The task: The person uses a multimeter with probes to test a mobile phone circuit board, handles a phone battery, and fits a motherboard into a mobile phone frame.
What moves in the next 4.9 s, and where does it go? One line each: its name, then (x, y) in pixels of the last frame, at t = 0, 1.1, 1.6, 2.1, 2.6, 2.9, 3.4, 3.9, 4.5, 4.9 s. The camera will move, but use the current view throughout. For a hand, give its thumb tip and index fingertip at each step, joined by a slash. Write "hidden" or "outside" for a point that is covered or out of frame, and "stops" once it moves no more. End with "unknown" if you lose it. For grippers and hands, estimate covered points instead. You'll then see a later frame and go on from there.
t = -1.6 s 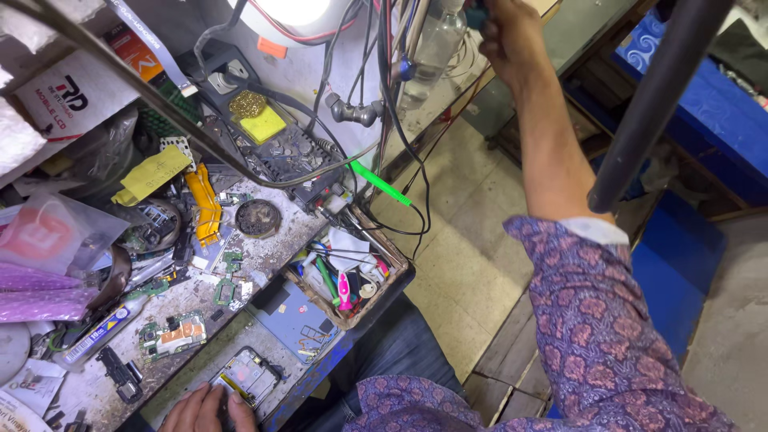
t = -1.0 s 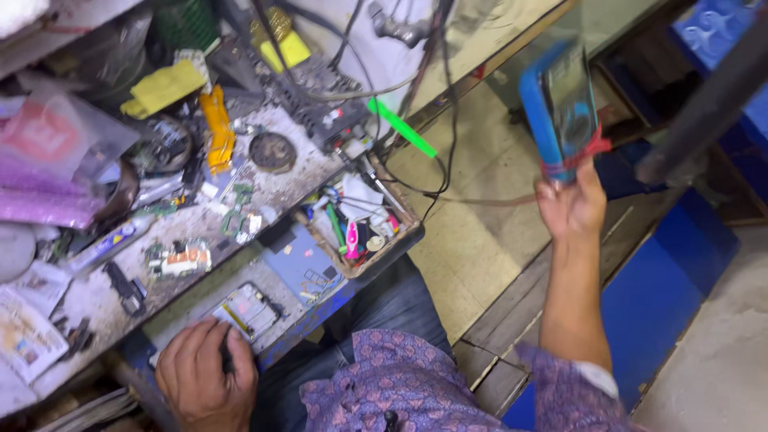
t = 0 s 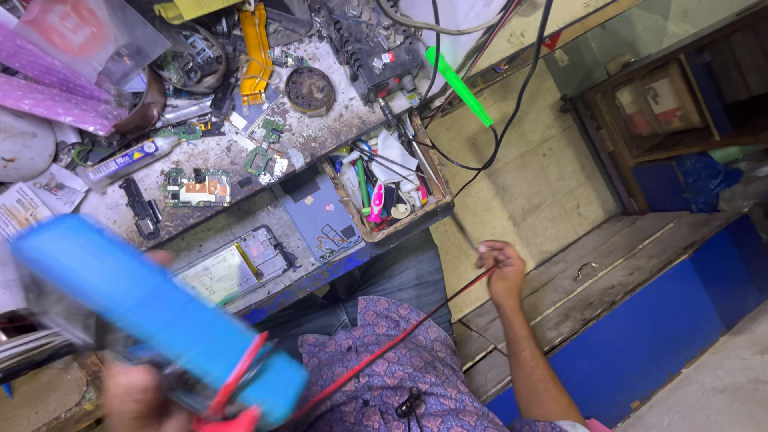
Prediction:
blue digital multimeter: (156, 322) (391, 167) (386, 176) (386, 176) (378, 177) (378, 169) (378, 162) (378, 162) (374, 166) (371, 170)
red and grey test probe: hidden (571, 257) (488, 324) (372, 380) (345, 350) (365, 302) (363, 298) (363, 298) (358, 302) (357, 304)
black and grey test probe: (466, 235) (574, 260) (480, 318) (419, 332) (427, 232) (421, 227) (418, 226) (422, 222) (415, 230) (420, 229)
left hand: (208, 322)/(215, 290) (409, 195)/(362, 142) (417, 327)/(408, 278) (362, 337)/(352, 321) (368, 284)/(366, 254) (379, 247)/(361, 206) (377, 245)/(361, 204) (375, 245)/(360, 206) (370, 247)/(356, 206) (369, 251)/(354, 210)
right hand: (482, 250)/(483, 245) (625, 234)/(601, 242) (469, 339)/(448, 320) (386, 354)/(378, 310) (396, 209)/(398, 199) (389, 204)/(397, 193) (387, 192)/(398, 190) (390, 190)/(402, 194) (398, 204)/(390, 190) (405, 210)/(383, 200)

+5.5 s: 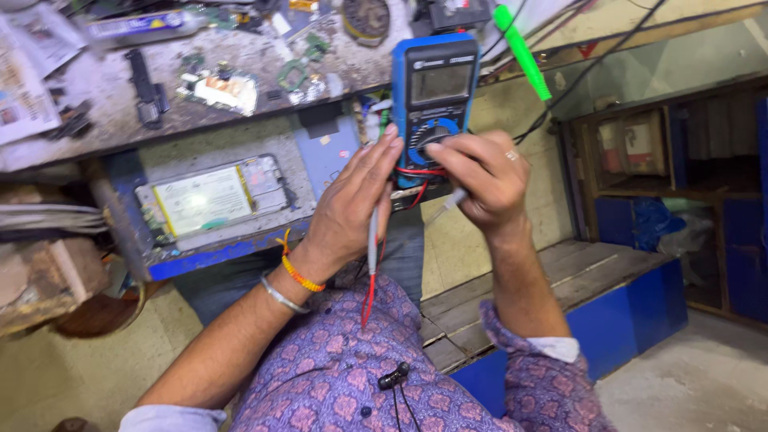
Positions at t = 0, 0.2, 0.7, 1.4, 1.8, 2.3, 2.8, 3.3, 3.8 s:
red and grey test probe: (372, 235) (359, 265) (237, 292) (260, 278) (263, 270) (274, 273) (271, 275) (273, 275) (279, 284)
black and grey test probe: (460, 194) (480, 229) (409, 225) (392, 228) (381, 233) (373, 244) (373, 246) (380, 251) (387, 257)
left hand: (384, 189)/(395, 139) (385, 212)/(385, 168) (260, 250)/(260, 209) (289, 247)/(277, 219) (306, 251)/(296, 223) (328, 255)/(305, 232) (325, 255)/(301, 239) (327, 261)/(306, 237) (331, 268)/(315, 250)
right hand: (442, 164)/(435, 150) (511, 259)/(494, 194) (426, 222)/(394, 196) (402, 230)/(381, 207) (395, 237)/(374, 222) (386, 246)/(361, 234) (384, 248)/(361, 238) (382, 255)/(375, 242) (382, 264)/(380, 251)

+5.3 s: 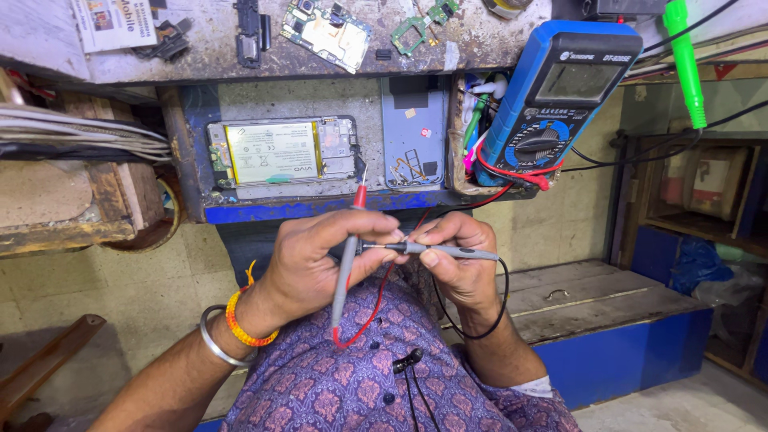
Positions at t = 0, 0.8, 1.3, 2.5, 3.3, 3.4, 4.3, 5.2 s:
red and grey test probe: (348, 254) (227, 243) (267, 223) (272, 233) (273, 180) (278, 175) (291, 176) (289, 174)
black and grey test probe: (444, 250) (436, 229) (440, 249) (437, 251) (414, 197) (408, 191) (403, 193) (403, 207)
left hand: (388, 251)/(384, 225) (252, 228)/(270, 174) (287, 214)/(315, 190) (308, 223)/(318, 188) (308, 156)/(295, 136) (310, 153)/(297, 129) (318, 159)/(309, 133) (315, 156)/(309, 128)
right hand: (424, 253)/(428, 243) (448, 228)/(411, 204) (420, 243)/(414, 216) (402, 235)/(417, 222) (373, 163)/(378, 152) (369, 158)/(374, 148) (369, 155)/(375, 150) (365, 168)/(371, 165)

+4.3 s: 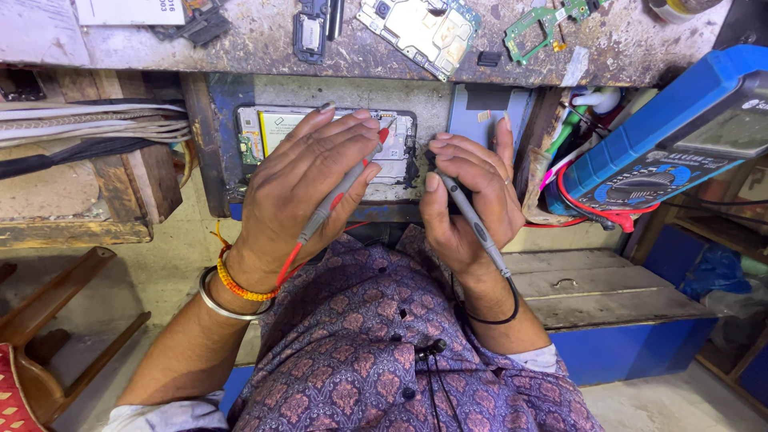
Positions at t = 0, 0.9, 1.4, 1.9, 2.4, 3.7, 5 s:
red and grey test probe: (343, 186) (342, 184) (350, 192) (351, 188) (351, 187) (351, 188) (347, 201)
black and grey test probe: (472, 221) (470, 239) (475, 224) (471, 224) (469, 222) (468, 223) (474, 228)
left hand: (376, 167)/(373, 137) (374, 164)/(374, 132) (387, 182)/(390, 150) (385, 179)/(388, 146) (385, 178)/(387, 148) (384, 177)/(389, 148) (380, 184)/(384, 157)
right hand: (436, 167)/(446, 163) (430, 183)/(439, 182) (437, 173)/(452, 168) (435, 171)/(448, 169) (434, 173)/(443, 167) (433, 173)/(444, 168) (439, 177)/(450, 172)

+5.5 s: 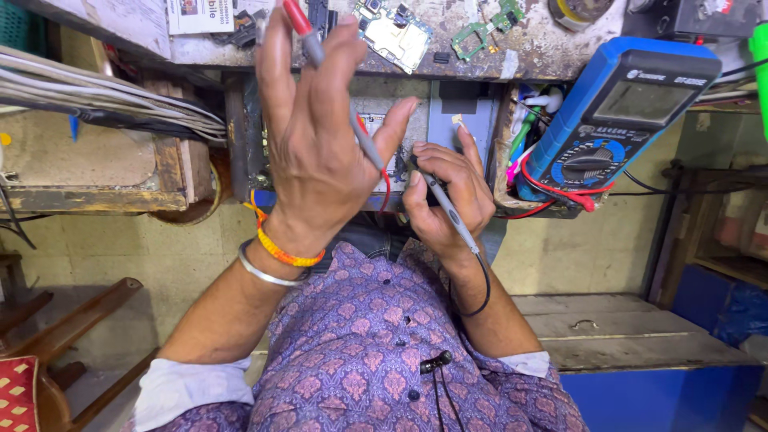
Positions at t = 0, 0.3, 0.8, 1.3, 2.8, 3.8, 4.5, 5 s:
red and grey test probe: (330, 78) (330, 53) (310, 86) (281, 165) (285, 182) (287, 192) (291, 194) (294, 193)
black and grey test probe: (449, 210) (445, 209) (449, 214) (448, 213) (443, 210) (403, 196) stops
phone motherboard: (391, 34) (388, 27) (390, 46) (336, 140) (347, 138) stops
left hand: (404, 101)/(354, 44) (406, 81)/(346, 3) (403, 101)/(334, 32) (343, 169)/(297, 138) (309, 180)/(302, 143) (315, 164)/(301, 153) (319, 168)/(306, 153) (321, 168)/(308, 153)
right hand: (418, 168)/(427, 161) (416, 169)/(424, 160) (420, 172)/(426, 166) (415, 171)/(423, 165) (414, 168)/(423, 162) (369, 159)/(372, 145) stops

